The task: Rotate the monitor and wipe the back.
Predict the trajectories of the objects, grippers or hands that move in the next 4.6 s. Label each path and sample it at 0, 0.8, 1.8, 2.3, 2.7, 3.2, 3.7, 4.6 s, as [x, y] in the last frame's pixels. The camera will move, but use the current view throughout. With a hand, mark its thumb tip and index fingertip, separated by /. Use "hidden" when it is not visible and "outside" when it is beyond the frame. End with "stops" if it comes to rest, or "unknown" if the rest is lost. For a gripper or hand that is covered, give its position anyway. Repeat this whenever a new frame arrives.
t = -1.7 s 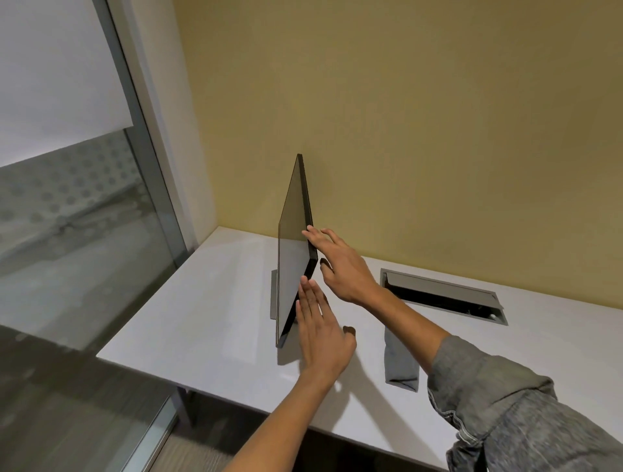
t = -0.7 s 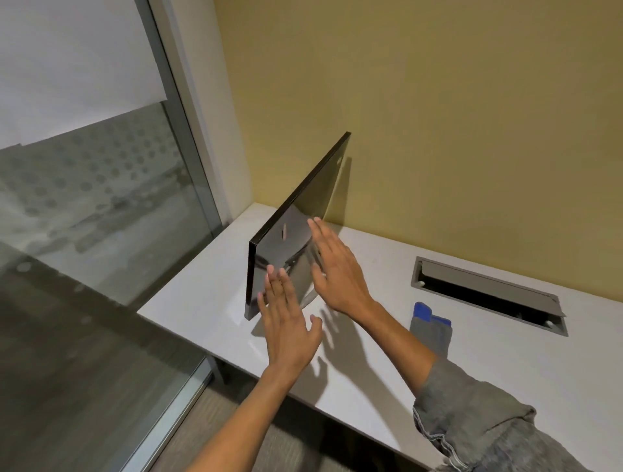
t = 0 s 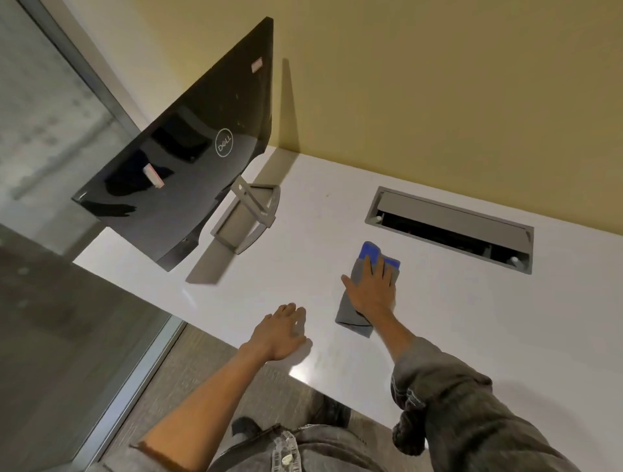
gray cloth with blue trim: [367, 289] [294, 239] [101, 179] [125, 225] [162, 246] [173, 156] [207, 197] [249, 64]
left hand: [305, 336]/[303, 319] [277, 255]/[288, 234] [3, 141]/[35, 144] [108, 151]/[133, 137] [129, 165]/[154, 128] [132, 154]/[156, 113] [148, 154]/[159, 105] [174, 131]/[172, 87]
right hand: [345, 276]/[371, 256] [304, 226]/[287, 234] [97, 214]/[78, 180] [132, 204]/[139, 173] [179, 229]/[186, 219] [166, 144]/[191, 129] [212, 172]/[228, 160] [254, 72]/[236, 41]

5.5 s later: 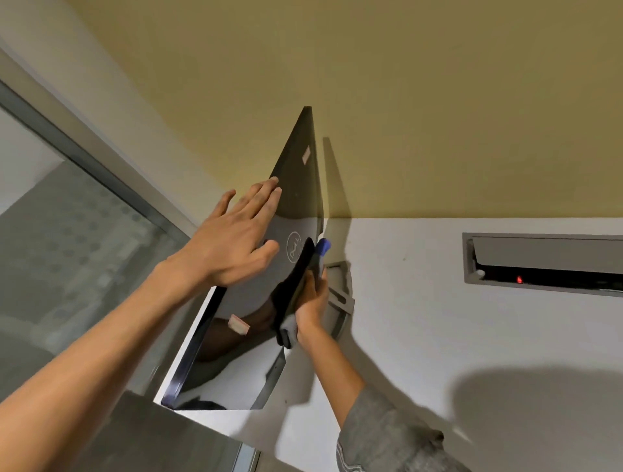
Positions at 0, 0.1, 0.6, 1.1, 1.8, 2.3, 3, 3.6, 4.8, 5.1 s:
gray cloth with blue trim: [303, 292] [305, 288] [303, 193] [296, 151] [315, 132] [314, 165] [324, 176] [337, 245] [325, 148] [321, 182]
left hand: [276, 236]/[279, 180] [280, 230]/[282, 175] [289, 203]/[286, 156] [289, 189]/[283, 153] [291, 183]/[284, 144] [301, 184]/[300, 135] [315, 190]/[323, 145] [307, 228]/[311, 195] [277, 291]/[286, 247] [275, 318]/[275, 271]
right hand: [313, 268]/[309, 261] [318, 268]/[312, 257] [301, 189]/[307, 179] [294, 147]/[288, 122] [327, 119]/[323, 103] [308, 154]/[313, 146] [319, 167]/[318, 160] [342, 216]/[335, 232] [319, 141]/[297, 120] [309, 174]/[282, 153]

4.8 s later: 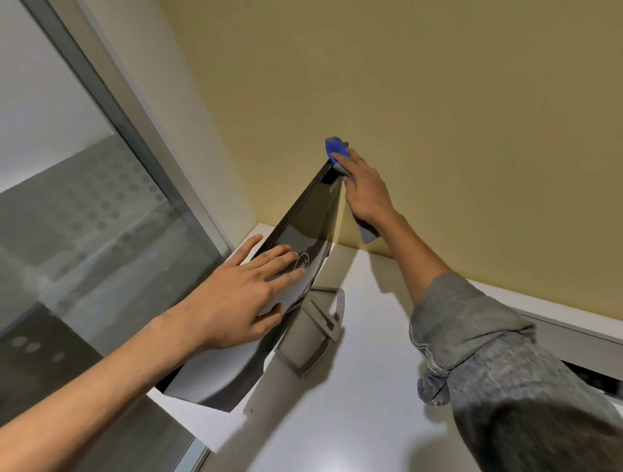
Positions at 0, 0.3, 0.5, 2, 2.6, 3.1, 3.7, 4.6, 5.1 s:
gray cloth with blue trim: [352, 185] [342, 216] [327, 244] [199, 410] [228, 414] [242, 419] [272, 413] [289, 325] [277, 367]
left hand: [279, 308]/[296, 269] [272, 334]/[281, 289] [264, 347]/[276, 297] [161, 425]/[219, 364] [215, 409]/[253, 364] [233, 382]/[260, 343] [261, 339]/[293, 309] [277, 304]/[302, 278] [283, 303]/[307, 274]
right hand: [349, 177]/[334, 154] [333, 206]/[314, 182] [316, 237]/[291, 208] [214, 388]/[233, 358] [241, 397]/[247, 379] [259, 388]/[259, 373] [268, 374]/[266, 359] [294, 303]/[285, 303] [282, 338]/[278, 329]

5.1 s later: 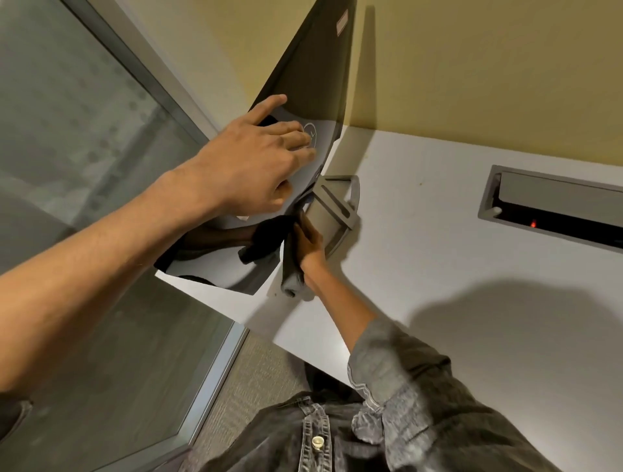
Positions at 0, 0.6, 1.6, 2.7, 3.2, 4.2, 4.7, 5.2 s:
gray cloth with blue trim: [293, 253] [352, 196] [355, 186] [351, 126] [349, 129] [366, 198] [367, 222] [350, 234]
left hand: [288, 178]/[313, 142] [306, 146]/[331, 116] [311, 140]/[331, 112] [318, 134]/[337, 110] [318, 134]/[336, 113] [322, 203]/[342, 155] [352, 296]/[342, 254] [355, 323]/[334, 270]
right hand: [294, 226]/[289, 218] [357, 174]/[351, 166] [337, 157]/[333, 168] [352, 112]/[348, 104] [350, 116]/[347, 113] [357, 161]/[350, 157] [355, 195]/[351, 176] [339, 219]/[333, 200]

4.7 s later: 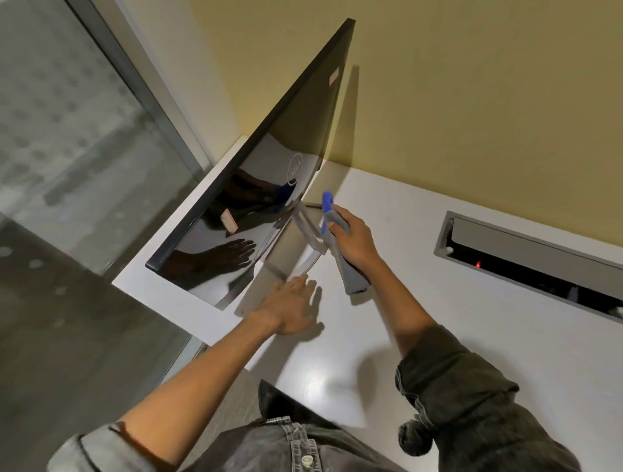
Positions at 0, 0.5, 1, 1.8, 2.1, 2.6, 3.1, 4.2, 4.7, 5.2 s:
gray cloth with blue trim: [341, 248] [323, 258] [315, 252] [326, 257] [327, 258] [333, 267] [323, 287] [341, 277] [349, 253] [352, 225]
left hand: [321, 317]/[314, 276] [320, 345]/[305, 292] [320, 345]/[305, 292] [319, 345]/[305, 293] [319, 345]/[305, 292] [319, 345]/[305, 293] [319, 344]/[305, 293] [322, 341]/[305, 291] [341, 319]/[329, 272] [340, 320]/[330, 273]
right hand: [332, 222]/[329, 206] [314, 243]/[310, 225] [307, 233]/[303, 215] [314, 238]/[311, 225] [311, 234]/[307, 228] [317, 246]/[315, 235] [309, 272]/[303, 262] [330, 278]/[320, 263] [343, 242]/[324, 223] [345, 215]/[334, 199]

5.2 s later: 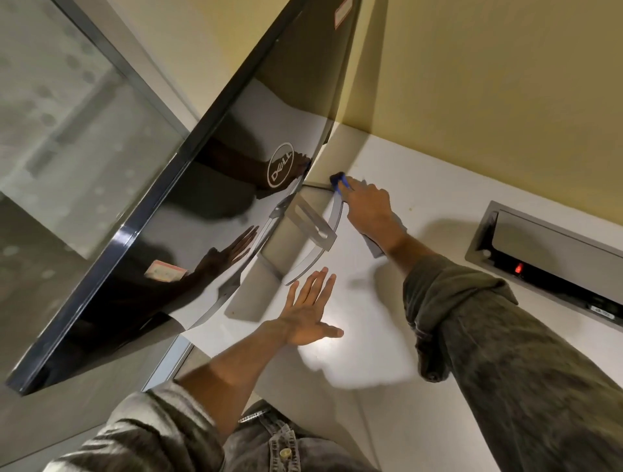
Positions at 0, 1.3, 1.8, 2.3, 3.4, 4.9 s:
gray cloth with blue trim: [365, 214] [353, 234] [365, 267] [314, 294] [105, 415] [323, 343]
left hand: [341, 332]/[333, 275] [340, 333]/[332, 274] [342, 332]/[332, 274] [309, 353]/[300, 314] [246, 375]/[253, 323] [279, 367]/[277, 317]
right hand: [357, 201]/[344, 180] [349, 227]/[333, 201] [356, 251]/[344, 225] [295, 296]/[281, 276] [86, 381]/[15, 301] [322, 307]/[320, 291]

